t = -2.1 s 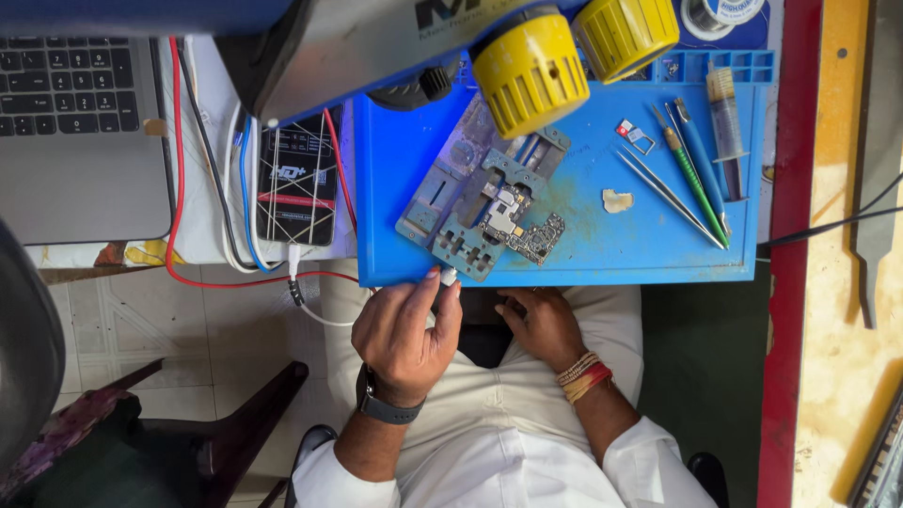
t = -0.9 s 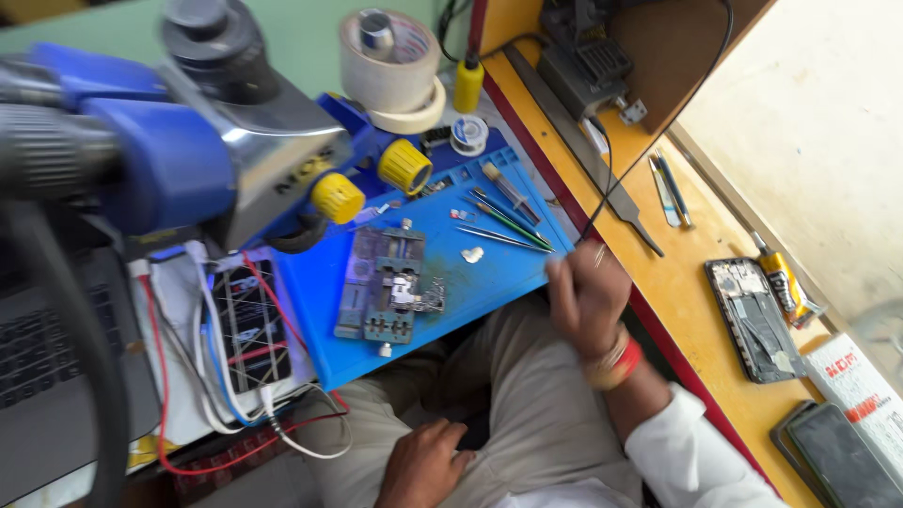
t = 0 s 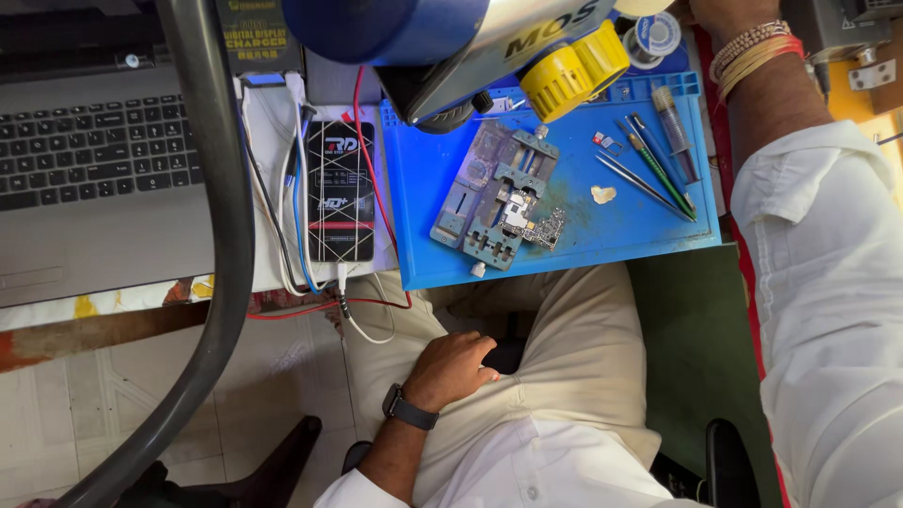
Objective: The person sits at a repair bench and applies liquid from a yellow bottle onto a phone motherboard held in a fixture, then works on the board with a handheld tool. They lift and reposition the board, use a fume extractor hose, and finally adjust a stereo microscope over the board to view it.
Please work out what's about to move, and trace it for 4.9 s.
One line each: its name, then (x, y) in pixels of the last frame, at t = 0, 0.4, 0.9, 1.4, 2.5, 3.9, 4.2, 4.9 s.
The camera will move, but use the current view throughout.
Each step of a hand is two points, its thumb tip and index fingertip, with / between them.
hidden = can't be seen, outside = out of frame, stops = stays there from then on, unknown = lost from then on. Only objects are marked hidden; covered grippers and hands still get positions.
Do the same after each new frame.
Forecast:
yellow squeeze bottle with black nozzle: (669, 45) (673, 124) (680, 247) (660, 271) (651, 272) (646, 277) stops

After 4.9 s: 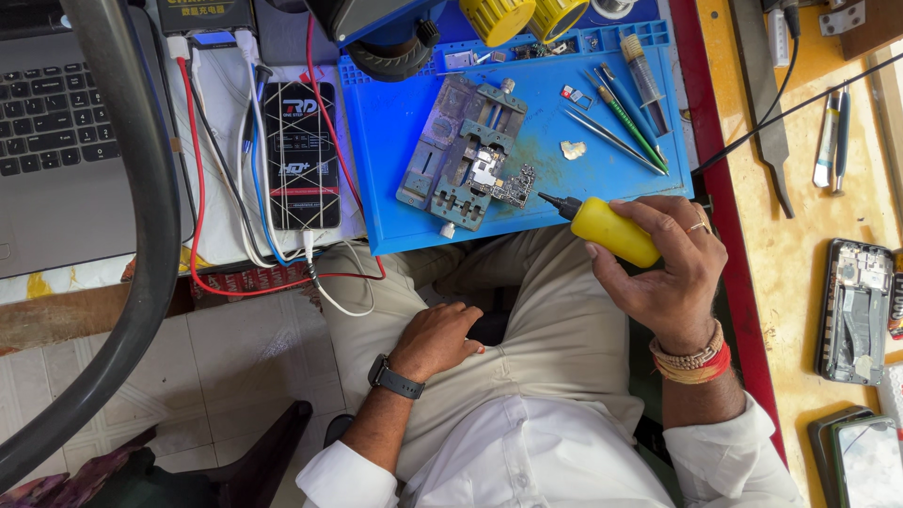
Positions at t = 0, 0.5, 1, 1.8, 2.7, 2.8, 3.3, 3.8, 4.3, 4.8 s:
yellow squeeze bottle with black nozzle: (612, 231) (607, 230) (603, 231) (603, 239) (619, 224) (619, 221) (608, 223) (591, 228) (579, 221) (573, 215)
right hand: (594, 240)/(618, 205) (590, 239)/(612, 205) (588, 241)/(608, 205) (589, 247)/(605, 214) (605, 234)/(624, 200) (606, 230)/(624, 197) (596, 232)/(612, 199) (579, 237)/(590, 203) (566, 230)/(576, 195) (563, 227)/(572, 191)

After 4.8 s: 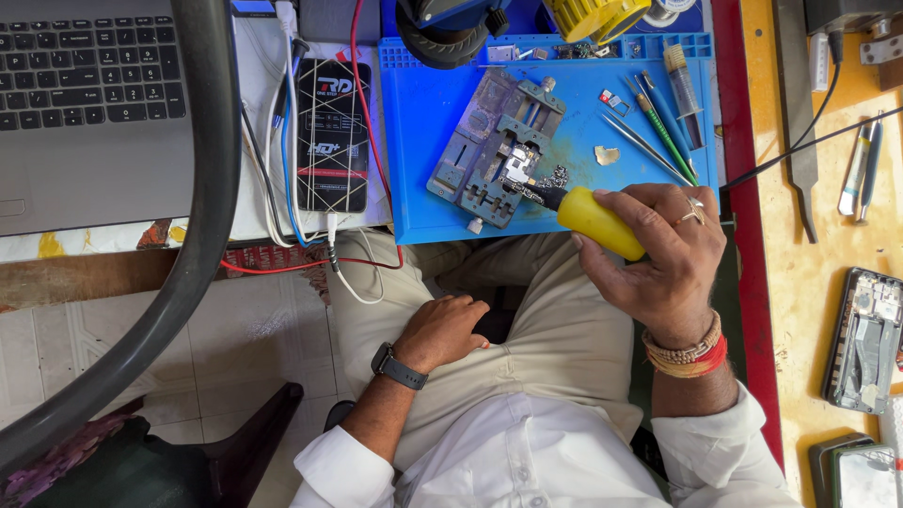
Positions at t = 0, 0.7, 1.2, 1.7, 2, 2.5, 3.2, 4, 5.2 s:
yellow squeeze bottle with black nozzle: (598, 222) (615, 216) (619, 205) (624, 225) (631, 244) (629, 239) (655, 237) (640, 254) (753, 180)
right hand: (585, 232)/(601, 197) (598, 226)/(618, 192) (603, 216)/(624, 181) (605, 232)/(630, 198) (612, 247)/(634, 215) (609, 242)/(627, 209) (629, 234)/(666, 204) (614, 255)/(634, 219) (731, 185)/(744, 146)

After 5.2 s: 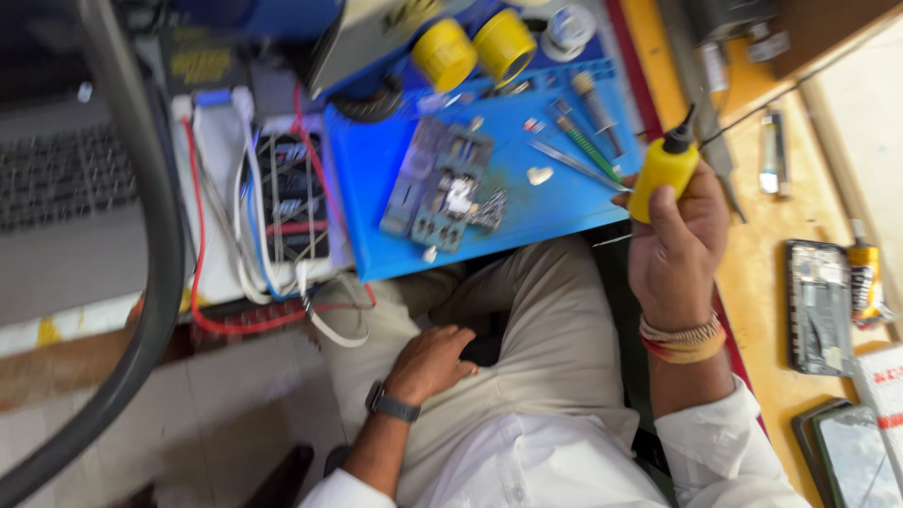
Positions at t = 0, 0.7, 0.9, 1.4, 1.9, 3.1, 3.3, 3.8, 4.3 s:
yellow squeeze bottle with black nozzle: (663, 176) outside outside outside outside stops
left hand: (474, 371)/(469, 340) (475, 365)/(468, 334) (482, 359)/(471, 336) (485, 356)/(472, 336) (463, 304)/(447, 303) (439, 244)/(423, 240) (439, 248)/(420, 241) stops
right hand: (658, 184)/(665, 148) outside outside outside (583, 150)/(602, 132) (492, 219)/(509, 167) stops

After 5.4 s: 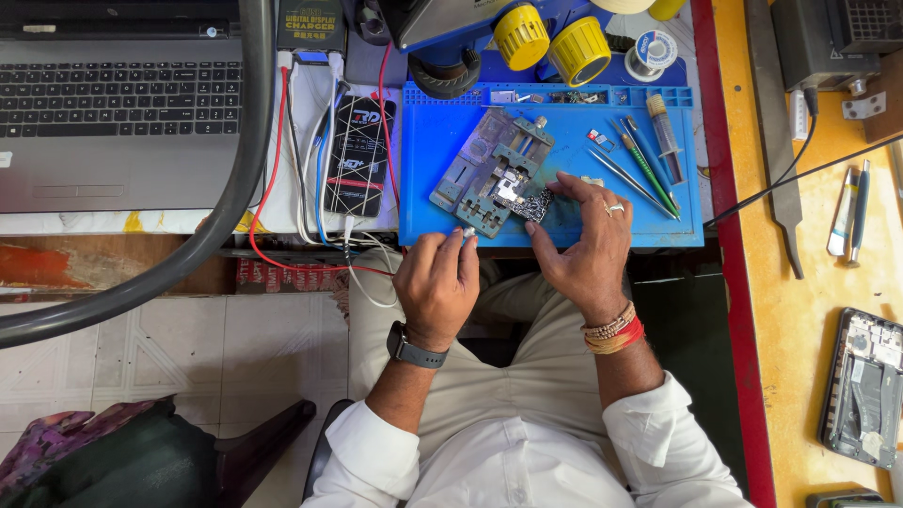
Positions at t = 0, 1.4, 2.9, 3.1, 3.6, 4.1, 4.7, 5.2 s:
phone motherboard: (521, 198) (521, 196) (548, 182) (550, 179) (549, 197) (545, 205) (553, 207) (553, 207)
left hand: (472, 239)/(460, 230) (478, 239)/(462, 232) (500, 226)/(457, 179) (491, 224)/(453, 181) (524, 229)/(501, 157) (534, 227)/(519, 146) (539, 233)/(522, 163) (542, 230)/(526, 166)
right hand: (533, 227)/(562, 175) (536, 226)/(563, 178) (559, 207)/(601, 147) (568, 202)/(603, 141) (567, 221)/(607, 137) (562, 226)/(606, 139) (683, 185)/(722, 135) (643, 154)/(651, 151)

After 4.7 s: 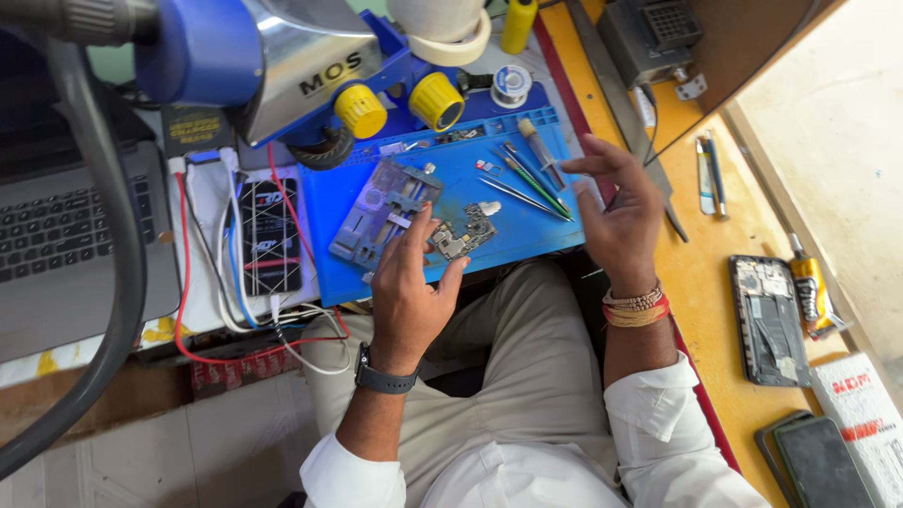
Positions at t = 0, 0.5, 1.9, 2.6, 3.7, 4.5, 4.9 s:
blue-handled brush: (535, 178) (535, 178) (535, 176) (552, 192) (536, 214) (561, 202) (556, 264)
left hand: (464, 261)/(426, 203) (468, 257)/(433, 205) (464, 261)/(431, 218) (472, 254)/(451, 208) (464, 255)/(452, 214) stops
right hand: (573, 186)/(588, 138) (537, 167)/(543, 162) (547, 175)/(555, 172) (554, 193)/(570, 185) (517, 214)/(527, 213) (555, 197)/(559, 202) (545, 261)/(563, 268)

